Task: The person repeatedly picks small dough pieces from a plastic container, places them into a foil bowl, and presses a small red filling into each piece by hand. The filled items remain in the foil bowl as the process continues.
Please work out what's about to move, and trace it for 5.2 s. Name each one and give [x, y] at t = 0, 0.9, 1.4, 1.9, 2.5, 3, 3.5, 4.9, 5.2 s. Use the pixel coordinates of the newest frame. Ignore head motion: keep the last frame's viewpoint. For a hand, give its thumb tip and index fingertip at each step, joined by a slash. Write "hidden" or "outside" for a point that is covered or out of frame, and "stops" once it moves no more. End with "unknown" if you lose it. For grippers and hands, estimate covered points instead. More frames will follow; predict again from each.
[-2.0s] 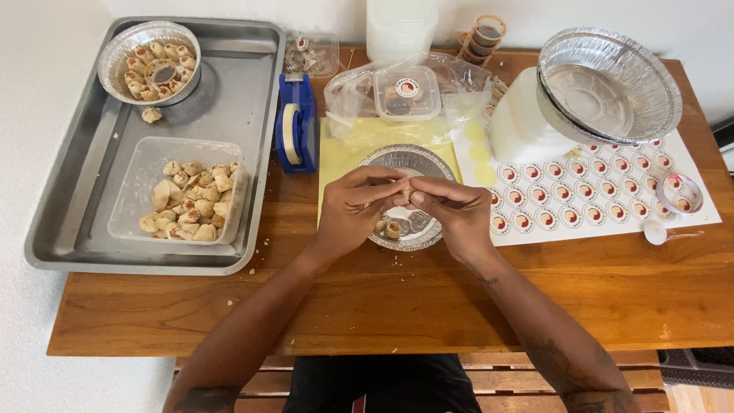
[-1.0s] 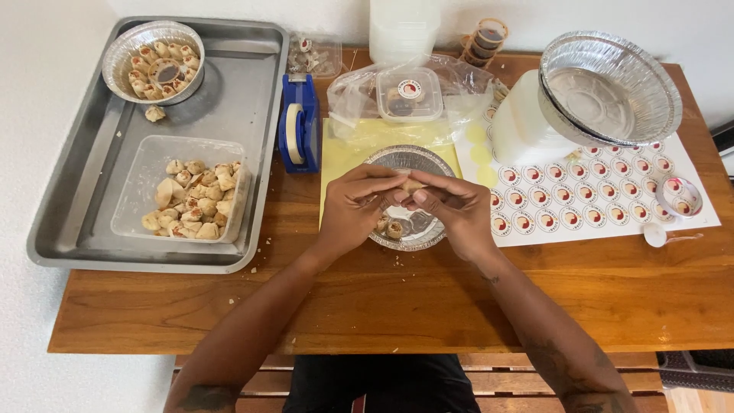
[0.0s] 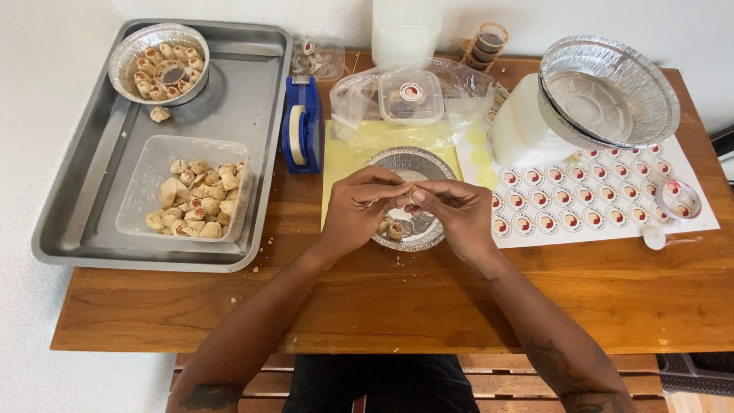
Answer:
small dough dumpling with red filling: [413, 195] [397, 176] [413, 186] [420, 185] [419, 187] [414, 188] [413, 184] [405, 202] [409, 185]
left hand: [407, 196]/[408, 184] [399, 185]/[393, 162] [400, 190]/[404, 167] [384, 194]/[405, 148] [385, 196]/[402, 143] [405, 194]/[408, 176] [402, 193]/[401, 177] [409, 199]/[404, 171] [344, 154]/[353, 143]
right hand: [413, 192]/[414, 181] [413, 190]/[424, 166] [412, 195]/[416, 174] [413, 191]/[414, 172] [413, 195]/[414, 176] [413, 195]/[419, 171] [411, 195]/[420, 170] [411, 204]/[412, 190] [413, 190]/[416, 173]

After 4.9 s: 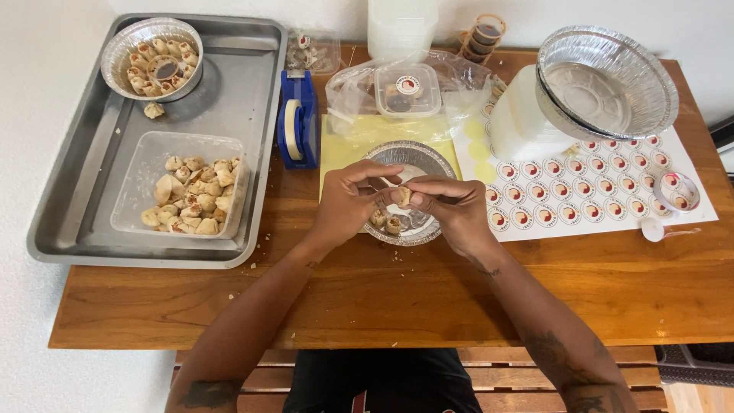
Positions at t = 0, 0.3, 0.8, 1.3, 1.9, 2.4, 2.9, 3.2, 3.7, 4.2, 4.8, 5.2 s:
small dough dumpling with red filling: [403, 196] [407, 179] hidden hidden hidden hidden [361, 181] hidden hidden hidden hidden hidden
small dough dumpling with red filling: hidden hidden hidden hidden hidden hidden hidden hidden hidden hidden [235, 170] [401, 171]
left hand: [407, 194]/[402, 165] [341, 148]/[350, 137] [353, 160]/[357, 140] [354, 161]/[364, 148] [352, 161]/[365, 148] [357, 165]/[366, 152] [332, 147]/[343, 152] [341, 160]/[347, 164] [371, 164]/[363, 153] [341, 146]/[350, 171] [316, 153]/[344, 158] [380, 179]/[384, 160]
right hand: [409, 198]/[410, 184] [410, 184]/[413, 167] [384, 181]/[373, 183] [378, 183]/[375, 186] [377, 182]/[376, 188] [377, 183]/[372, 184] [349, 158]/[339, 159] [251, 173]/[245, 176] [191, 191]/[191, 190] [161, 219]/[159, 212] [245, 180]/[225, 144] [399, 187]/[405, 161]

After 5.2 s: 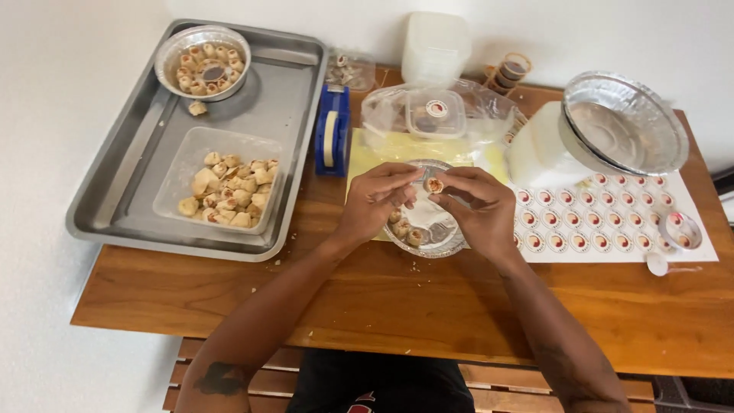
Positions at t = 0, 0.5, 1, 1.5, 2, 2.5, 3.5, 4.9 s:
small dough dumpling with red filling: [434, 185] [432, 195] [434, 201] [436, 193] stops
left hand: [414, 190]/[419, 173] [434, 205]/[433, 185] [435, 206]/[433, 192] [430, 199]/[431, 182] [434, 203]/[430, 178] [435, 203]/[433, 190] [428, 199]/[427, 186] [435, 200]/[434, 184]
right hand: [430, 199]/[439, 175] [434, 203]/[442, 187] [432, 208]/[440, 195] [439, 198]/[441, 187] stops

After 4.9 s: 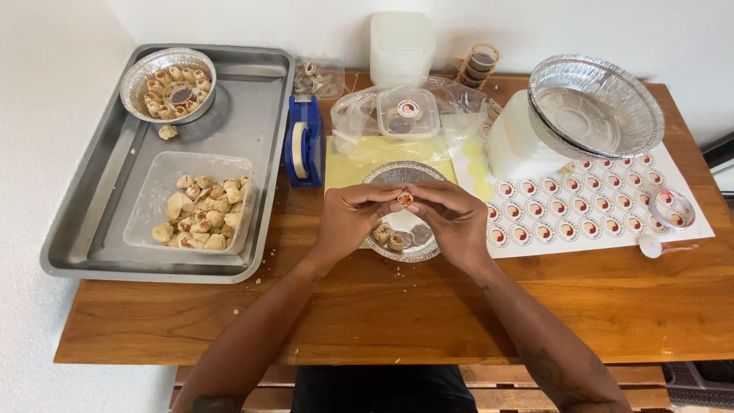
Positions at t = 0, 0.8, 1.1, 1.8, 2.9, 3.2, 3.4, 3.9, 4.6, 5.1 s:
right hand: [405, 206]/[411, 189] [408, 203]/[411, 193] [409, 206]/[410, 194] [409, 204]/[410, 190] [405, 208]/[409, 186] [409, 205]/[415, 183] [408, 213]/[410, 192] [406, 221]/[408, 201] [402, 215]/[407, 195] [403, 214]/[409, 195]

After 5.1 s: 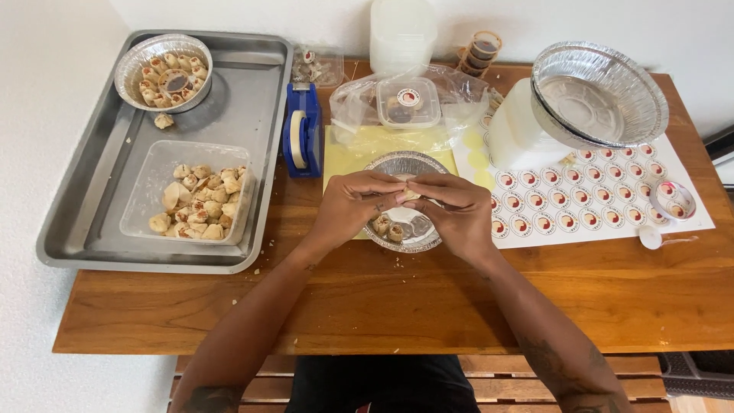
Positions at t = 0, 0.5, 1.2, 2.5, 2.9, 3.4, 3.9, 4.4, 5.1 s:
small dough dumpling with red filling: [411, 193] [409, 197] [406, 188] [405, 192] [406, 191] [413, 219] [411, 227] [410, 231] [411, 237]
left hand: [406, 199]/[403, 180] [405, 197]/[403, 179] [405, 194]/[400, 174] [405, 196]/[403, 177] [404, 196]/[404, 176] [380, 170]/[382, 160] [374, 164]/[384, 168] [373, 164]/[389, 170] [385, 175]/[393, 190]
right hand: [402, 204]/[409, 184] [402, 203]/[408, 186] [404, 197]/[409, 181] [405, 198]/[408, 181] [404, 199]/[408, 181] [415, 224]/[401, 211] [419, 235]/[398, 218] [412, 238]/[398, 224] [414, 240]/[398, 221]

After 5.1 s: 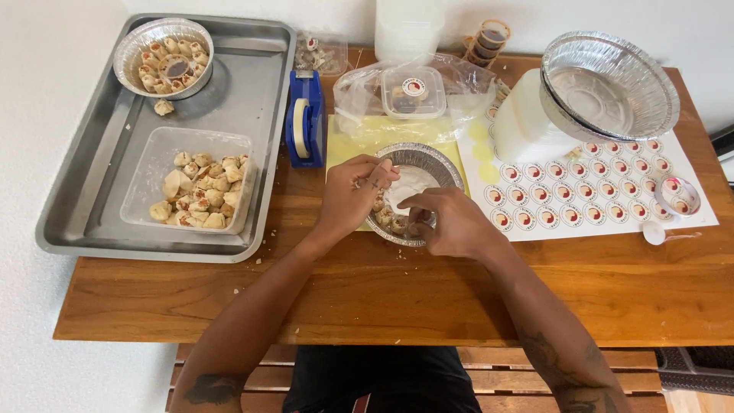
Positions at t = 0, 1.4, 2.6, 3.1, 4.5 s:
small dough dumpling with red filling: hidden hidden [205, 180] [236, 144] [417, 187]
left hand: [390, 164]/[397, 180] [364, 154]/[357, 178] [362, 157]/[363, 169] [368, 163]/[367, 166] [413, 191]/[415, 179]
right hand: [417, 231]/[402, 211] [398, 169]/[392, 147] [214, 185]/[205, 186] [240, 157]/[214, 131] [413, 194]/[420, 179]

